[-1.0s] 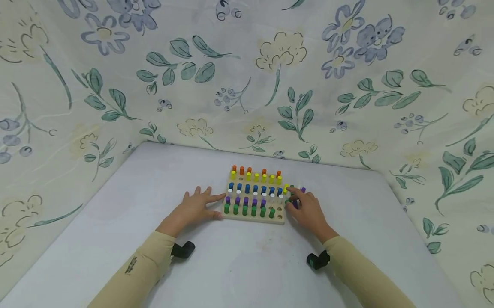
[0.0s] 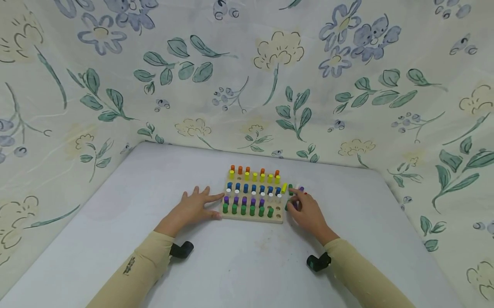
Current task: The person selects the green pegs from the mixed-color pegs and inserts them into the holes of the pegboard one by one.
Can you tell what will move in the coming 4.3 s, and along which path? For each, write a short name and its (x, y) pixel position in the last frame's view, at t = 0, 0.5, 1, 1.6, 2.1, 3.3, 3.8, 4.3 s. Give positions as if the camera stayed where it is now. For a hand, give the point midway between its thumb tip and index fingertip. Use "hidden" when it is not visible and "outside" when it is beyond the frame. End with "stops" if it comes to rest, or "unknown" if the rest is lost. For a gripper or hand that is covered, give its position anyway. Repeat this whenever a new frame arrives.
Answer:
right hand: (275, 196) (272, 201) (273, 204) (274, 204) (273, 203) (272, 204) (271, 205) (267, 207)

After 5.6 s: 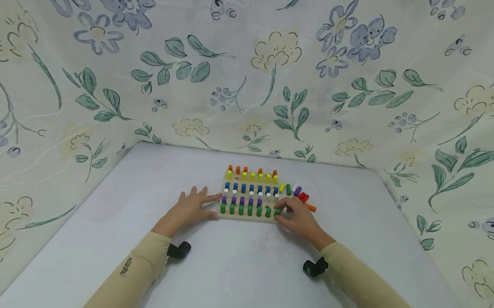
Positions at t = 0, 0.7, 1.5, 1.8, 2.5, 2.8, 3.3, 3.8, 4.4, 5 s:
right hand: (263, 211) (266, 210) (270, 209) (272, 207) (275, 203) (275, 201) (276, 198) (276, 195) (275, 192) (273, 190)

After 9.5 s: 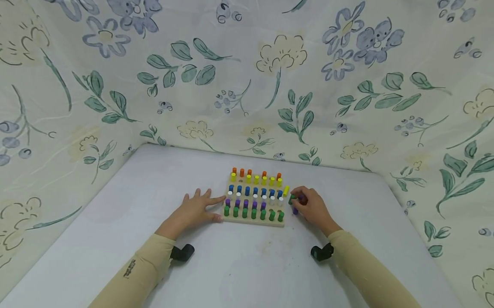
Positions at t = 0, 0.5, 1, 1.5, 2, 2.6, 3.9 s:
green peg: (292, 199) (292, 200) (292, 202) (291, 204) (289, 204) (286, 204) (281, 207)
right hand: (279, 197) (279, 197) (279, 200) (277, 201) (275, 203) (272, 203) (269, 205)

